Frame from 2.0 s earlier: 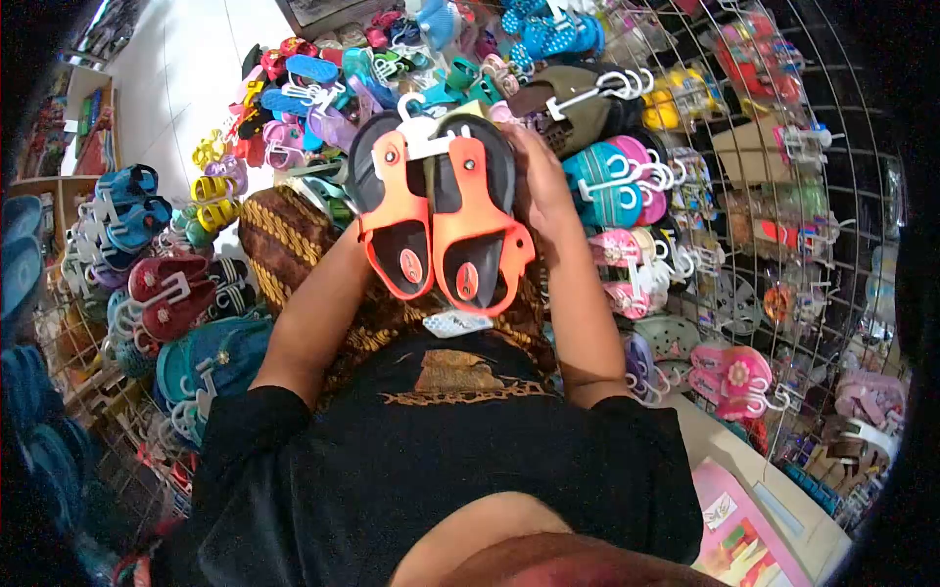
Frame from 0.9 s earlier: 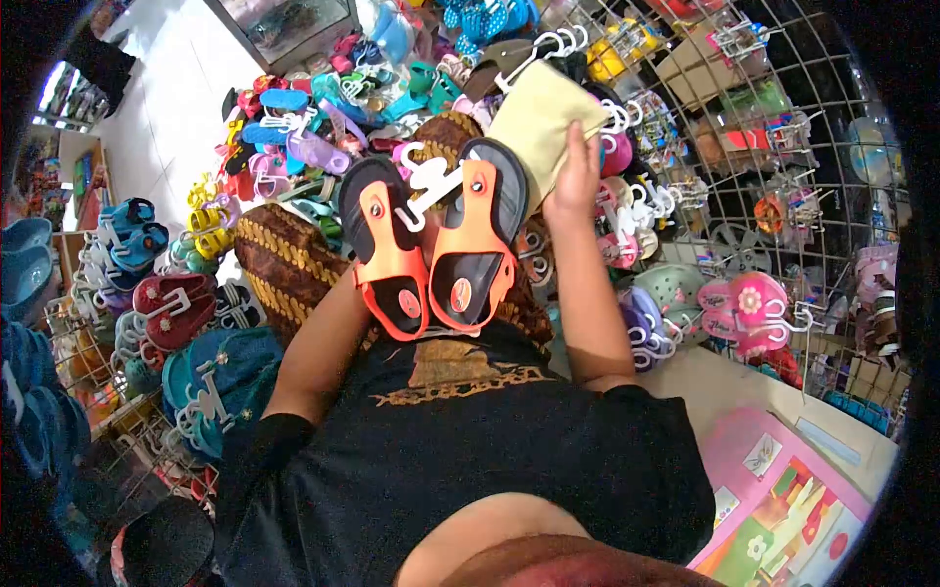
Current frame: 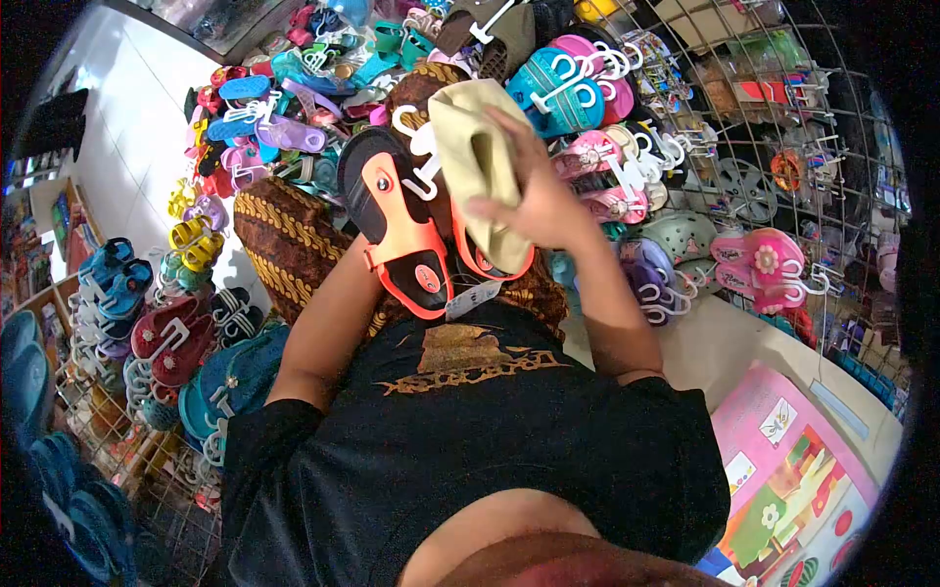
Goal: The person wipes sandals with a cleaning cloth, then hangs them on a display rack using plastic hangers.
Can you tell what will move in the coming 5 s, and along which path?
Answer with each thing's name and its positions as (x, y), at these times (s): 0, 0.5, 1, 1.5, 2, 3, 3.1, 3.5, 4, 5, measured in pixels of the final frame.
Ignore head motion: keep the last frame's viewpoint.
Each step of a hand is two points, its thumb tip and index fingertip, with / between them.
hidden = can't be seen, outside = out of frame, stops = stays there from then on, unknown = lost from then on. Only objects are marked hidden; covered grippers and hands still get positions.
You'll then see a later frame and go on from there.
pale yellow cleaning cloth: (479, 161) (561, 145) (468, 171) (493, 152) (483, 171) (555, 144) (546, 152) (439, 224) (470, 288) (470, 288)
right hand: (480, 191)/(494, 120) (559, 173)/(552, 138) (478, 211)/(460, 149) (503, 194)/(485, 147) (517, 198)/(487, 155) (550, 143)/(552, 118) (535, 155)/(541, 122) (459, 274)/(452, 230) (513, 249)/(493, 227) (608, 211)/(597, 201)

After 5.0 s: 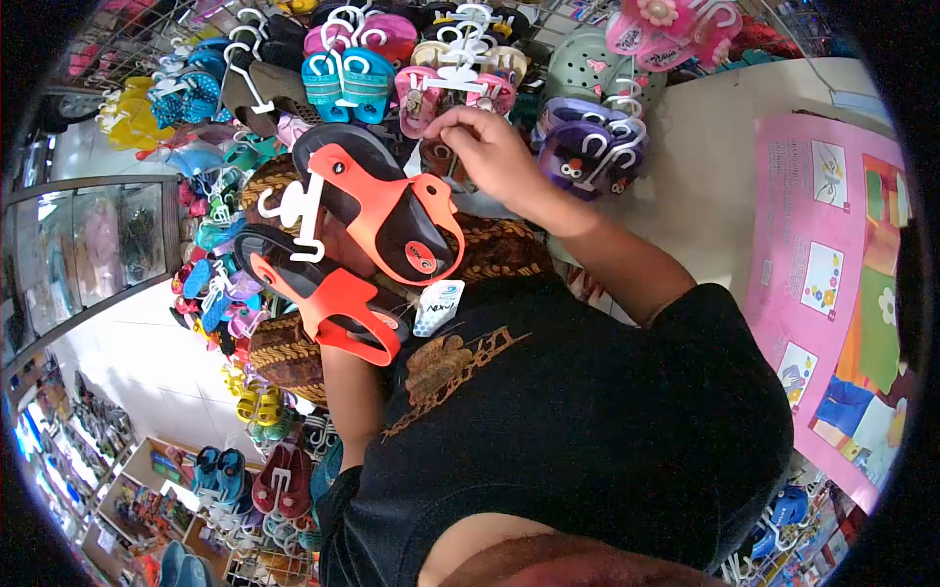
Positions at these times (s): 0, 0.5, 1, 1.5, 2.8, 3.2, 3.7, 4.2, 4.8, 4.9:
orange and black sandals: hidden (347, 247) (359, 242) (370, 232) (357, 228) (340, 242) (354, 246) (322, 253) (146, 205) (143, 206)
pale yellow cleaning cloth: (430, 283) (430, 283) (430, 283) (430, 283) (430, 283) (430, 283) (430, 283) (430, 283) (344, 263) (297, 290)
white plastic sandal hanger: hidden hidden (299, 208) (304, 210) (286, 168) (277, 195) (284, 226) (234, 230) (84, 214) (89, 222)
right hand: (442, 136)/(427, 139) (392, 205)/(388, 188) (349, 180)/(353, 172) (261, 216)/(251, 195) (253, 129)/(265, 135) (231, 165)/(248, 165) (231, 207)/(242, 200) (177, 212)/(193, 199) (48, 212)/(59, 182) (57, 213)/(67, 186)

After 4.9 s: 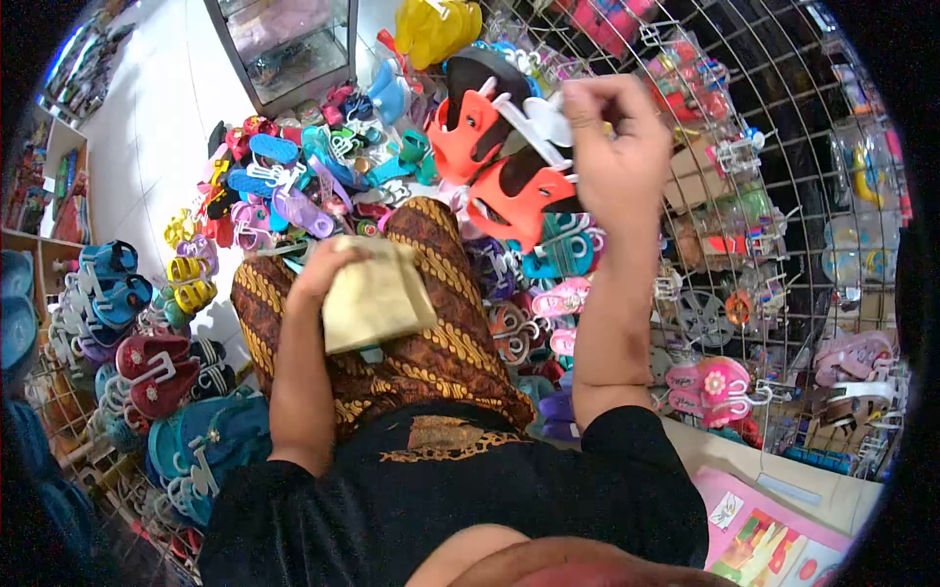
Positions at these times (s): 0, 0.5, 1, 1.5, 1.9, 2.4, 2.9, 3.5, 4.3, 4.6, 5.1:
orange and black sandals: (499, 154) (434, 106) (456, 106) stops
pale yellow cleaning cloth: (374, 293) (339, 222) (337, 220) (348, 228) (367, 263) (361, 249) (353, 256) (326, 244) (339, 296) (332, 291) (322, 286)
white plastic sandal hanger: (539, 125) (460, 66) (481, 70) stops
left hand: (367, 256)/(378, 250) (316, 208)/(325, 209) (313, 206)/(322, 208) (320, 210)/(332, 214) (326, 223)/(355, 238) (323, 239)/(337, 243) (391, 265)/(384, 251) (313, 231)/(306, 241) (260, 148)/(241, 165) (265, 145)/(250, 164) (272, 134)/(262, 149)
right hand: (567, 86)/(575, 91) (471, 38)/(477, 44) (500, 33)/(514, 37) (383, 230)/(397, 201) (340, 249)/(347, 226) (387, 202)/(377, 213) (380, 197)/(346, 217) (331, 216)/(340, 228) (317, 282)/(329, 283) (310, 273)/(326, 277) (304, 271)/(319, 275)

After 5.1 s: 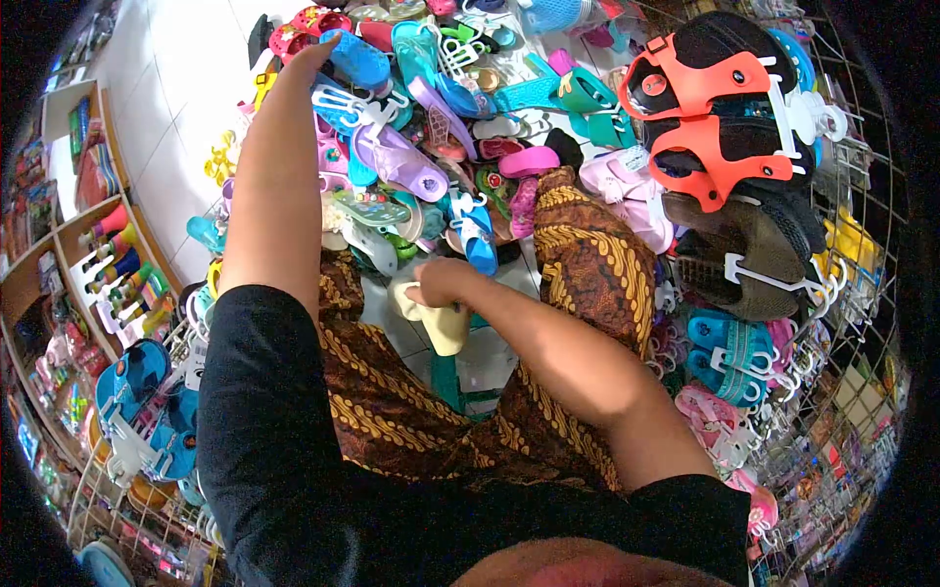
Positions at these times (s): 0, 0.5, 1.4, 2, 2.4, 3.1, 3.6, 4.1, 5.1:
pale yellow cleaning cloth: (433, 314) (426, 311) (379, 298) stops
blue cartoon slide sandals: (352, 79) (350, 78) (410, 200) (396, 219) (366, 215) (354, 202) (350, 188) stops
white plastic sandal hanger: hidden hidden hidden hidden hidden hidden (394, 133) (389, 143) (419, 135)
left hand: (341, 35)/(328, 51) (341, 50)/(335, 51) (431, 204)/(386, 204) (328, 153)/(359, 150) (305, 149)/(351, 149) (304, 149)/(344, 144) (298, 147)/(340, 137) (289, 147)/(336, 136) (299, 146)/(348, 141)
right hand: (408, 295)/(428, 286) (404, 292)/(419, 284) (455, 109)/(400, 140) (448, 139)/(394, 142) (436, 127)/(399, 162) (394, 153)/(394, 144) (407, 142)/(408, 130) (412, 154)/(412, 140) (434, 132)/(442, 122)

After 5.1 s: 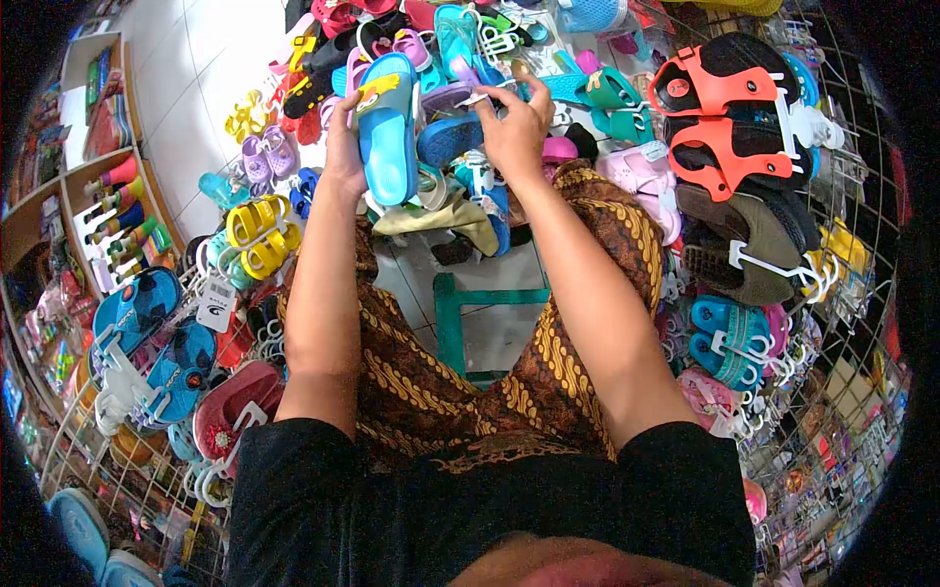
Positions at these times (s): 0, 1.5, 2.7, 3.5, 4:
blue cartoon slide sandals: (408, 132) (409, 126) (334, 111) (398, 106) (411, 125)
lilac flip-flops: (452, 91) (466, 112) (488, 125) (467, 124) (472, 156)
white plastic sandal hanger: (467, 100) (474, 115) (542, 82) (539, 87) (533, 73)
left hand: (355, 92)/(399, 96) (363, 90)/(393, 90) (264, 113)/(296, 84) (392, 96)/(411, 101) (472, 123)/(502, 132)
right hand: (482, 99)/(490, 91) (478, 119)/(487, 117) (556, 54)/(564, 71) (551, 52)/(539, 69) (546, 49)/(529, 54)

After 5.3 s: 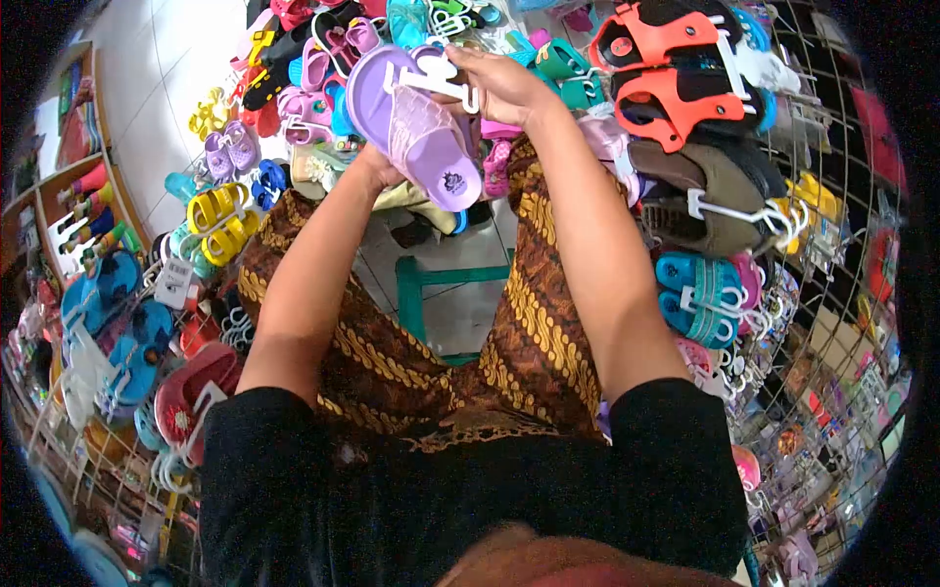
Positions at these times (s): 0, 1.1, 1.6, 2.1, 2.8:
lilac flip-flops: (414, 126) (582, 405) (582, 406) (577, 415) (574, 408)
white plastic sandal hanger: (438, 79) (627, 425) (681, 421) (674, 410) (645, 446)
left hand: (425, 103)/(451, 102) (626, 386)/(636, 370) (626, 400)/(636, 380) (610, 410)/(619, 392) (610, 395)/(621, 381)
right hand: (450, 50)/(428, 63) (654, 417)/(661, 396) (713, 423)/(720, 414) (694, 424)/(705, 414) (673, 442)/(680, 428)

